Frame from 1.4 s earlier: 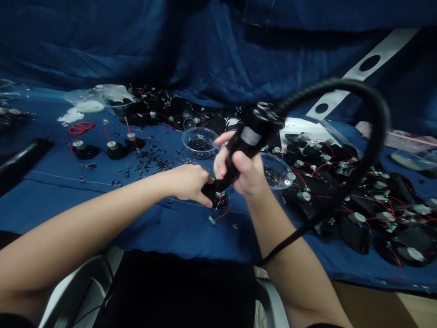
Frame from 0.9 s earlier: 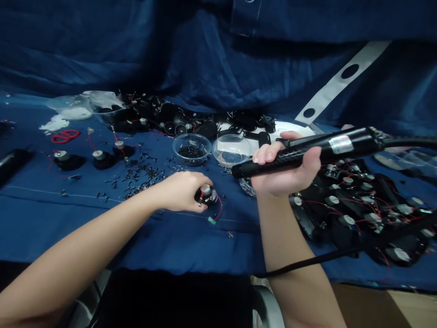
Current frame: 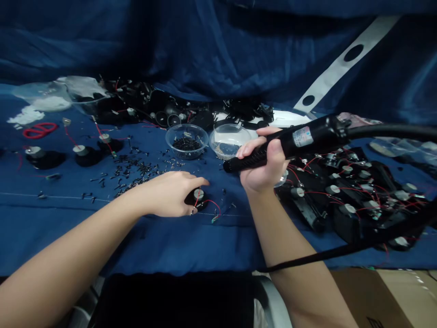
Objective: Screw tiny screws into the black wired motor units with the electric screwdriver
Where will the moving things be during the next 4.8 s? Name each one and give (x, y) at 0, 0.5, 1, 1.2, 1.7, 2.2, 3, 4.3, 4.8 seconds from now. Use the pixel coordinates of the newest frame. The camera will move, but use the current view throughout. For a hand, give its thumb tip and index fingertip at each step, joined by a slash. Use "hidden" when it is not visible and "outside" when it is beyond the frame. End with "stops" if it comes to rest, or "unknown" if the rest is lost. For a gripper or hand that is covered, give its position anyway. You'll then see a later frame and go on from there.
black electric screwdriver: (283, 148) (298, 147) (287, 149) (291, 150) (301, 147) (303, 149) (245, 155) (243, 150) (239, 150)
oblong black wired motor unit: (196, 198) (209, 193) (194, 172) stops
round black wired motor unit: (86, 155) (86, 155) (85, 156) (104, 163) (164, 187) (191, 196) (191, 196) (191, 196) (196, 191)
left hand: (195, 208)/(208, 187) (211, 201)/(215, 180) (94, 143)/(84, 141) unknown
right hand: (275, 137)/(260, 132) (301, 134)/(275, 130) (307, 133)/(277, 131) (298, 137)/(272, 133) (325, 132)/(284, 134) (342, 134)/(285, 132) (269, 146)/(228, 145) (256, 133)/(221, 144) (251, 137)/(219, 146)

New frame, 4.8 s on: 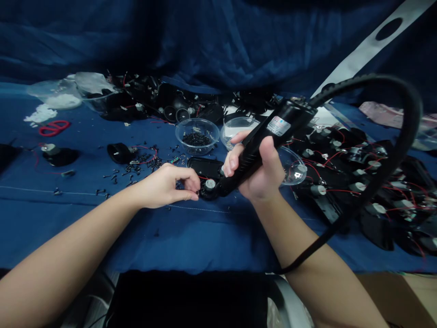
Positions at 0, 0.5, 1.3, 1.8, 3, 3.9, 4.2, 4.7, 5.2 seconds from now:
black electric screwdriver: (262, 146) (272, 146) (272, 144) (273, 145) (276, 146) (287, 145) (290, 146) (301, 147) (304, 147)
left hand: (199, 198)/(197, 194) (203, 192)/(203, 193) (203, 192)/(202, 197) (199, 192)/(203, 191) (170, 175)/(175, 179) (179, 160)/(176, 160) (204, 183)/(206, 183) (210, 191)/(211, 193) (214, 195)/(213, 189)
right hand: (279, 130)/(236, 142) (289, 128)/(246, 137) (285, 127)/(248, 136) (285, 127)/(248, 138) (318, 126)/(257, 138) (323, 118)/(275, 129) (337, 116)/(282, 128) (358, 115)/(297, 125) (356, 119)/(293, 126)

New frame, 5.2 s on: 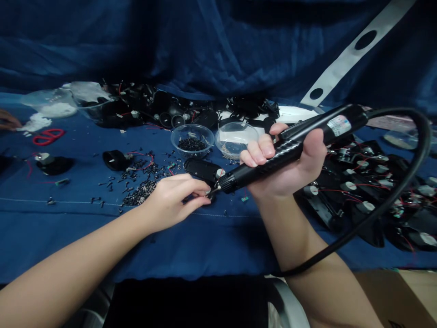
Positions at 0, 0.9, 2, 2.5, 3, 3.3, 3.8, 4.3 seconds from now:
round black wired motor unit: (204, 194) (204, 194) (204, 194) (204, 194) (204, 194) (204, 194) (185, 188) (183, 188)
round black wired motor unit: (117, 159) (117, 159) (117, 159) (117, 159) (117, 159) (117, 159) (126, 164) (134, 168)
left hand: (210, 199)/(208, 193) (210, 203)/(207, 197) (180, 179)/(190, 178) (162, 171)/(168, 167) (173, 167)/(177, 166) (167, 151)/(168, 146) (164, 153)/(165, 141) (137, 161)/(148, 153)
right hand: (332, 124)/(279, 131) (334, 128)/(277, 135) (343, 121)/(292, 128) (327, 121)/(294, 129) (335, 118)/(284, 131) (324, 116)/(288, 130) (326, 119)/(283, 131) (332, 119)/(281, 131)

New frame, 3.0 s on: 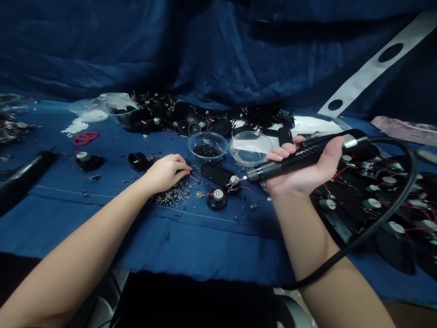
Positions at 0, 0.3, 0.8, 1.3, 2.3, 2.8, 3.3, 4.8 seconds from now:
black electric screwdriver: (304, 157) (304, 157) (303, 158) (301, 156) (300, 157) (301, 156) (295, 157) (291, 160)
round black wired motor unit: (216, 199) (216, 199) (199, 190) stops
round black wired motor unit: (140, 161) (140, 161) (148, 165) (155, 169) (159, 160) stops
left hand: (188, 170)/(192, 169) (185, 156)/(185, 151) (184, 157)/(184, 146) (158, 162)/(167, 156) (178, 203)/(174, 203) (193, 183)/(198, 183) (172, 194)/(180, 189) (204, 196)/(204, 197)
right hand: (352, 133)/(300, 142) (340, 131)/(303, 142) (342, 133)/(298, 142) (349, 133)/(296, 142) (338, 135)/(292, 143) (340, 133)/(291, 144) (333, 134)/(288, 144) (330, 133)/(287, 144)

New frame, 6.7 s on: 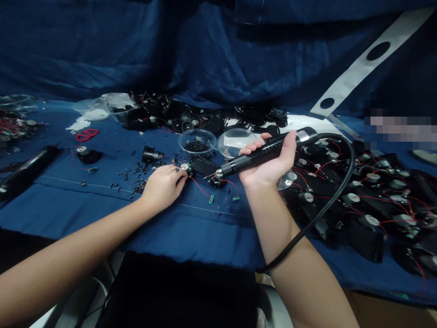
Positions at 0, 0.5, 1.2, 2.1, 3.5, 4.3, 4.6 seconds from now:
black electric screwdriver: (266, 154) (256, 157) (257, 157) (258, 156) (258, 156) (255, 156) (251, 158)
round black wired motor unit: (184, 171) (185, 181) (185, 180) (184, 175) (184, 171) (181, 181) (181, 185)
left hand: (186, 177)/(187, 181) (178, 183)/(180, 186) (169, 173)/(165, 172) (180, 175)/(175, 179) (184, 181)/(183, 183) (182, 187)/(181, 189) (178, 194)/(179, 197)
right hand: (296, 131)/(267, 138) (281, 132)/(252, 142) (281, 132)/(253, 142) (279, 131)/(253, 141) (282, 132)/(254, 141) (279, 132)/(252, 141) (273, 134)/(245, 143)

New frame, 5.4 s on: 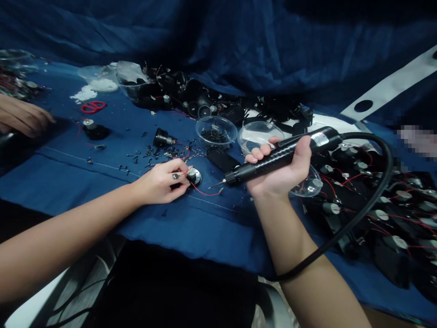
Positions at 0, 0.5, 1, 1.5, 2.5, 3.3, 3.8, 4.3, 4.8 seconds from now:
black electric screwdriver: (281, 158) (282, 159) (281, 160) (283, 159) (281, 158) (283, 156) (282, 167) (213, 137) (225, 141)
round black wired motor unit: (193, 176) (192, 171) (192, 170) (190, 169) (189, 168) (194, 185) (202, 186) (201, 183) (206, 185)
left hand: (188, 183)/(187, 186) (190, 178)/(190, 179) (189, 176)/(190, 176) (183, 168)/(183, 169) (189, 174)/(188, 175) (189, 191)/(189, 196) (191, 187)/(194, 193) (194, 186)/(198, 189) (196, 190)/(199, 194)
right hand: (315, 132)/(273, 142) (308, 133)/(273, 142) (309, 133)/(273, 142) (311, 132)/(273, 143) (308, 132)/(271, 143) (317, 125)/(270, 138) (330, 141)/(279, 148) (254, 130)/(221, 143) (262, 132)/(230, 143)

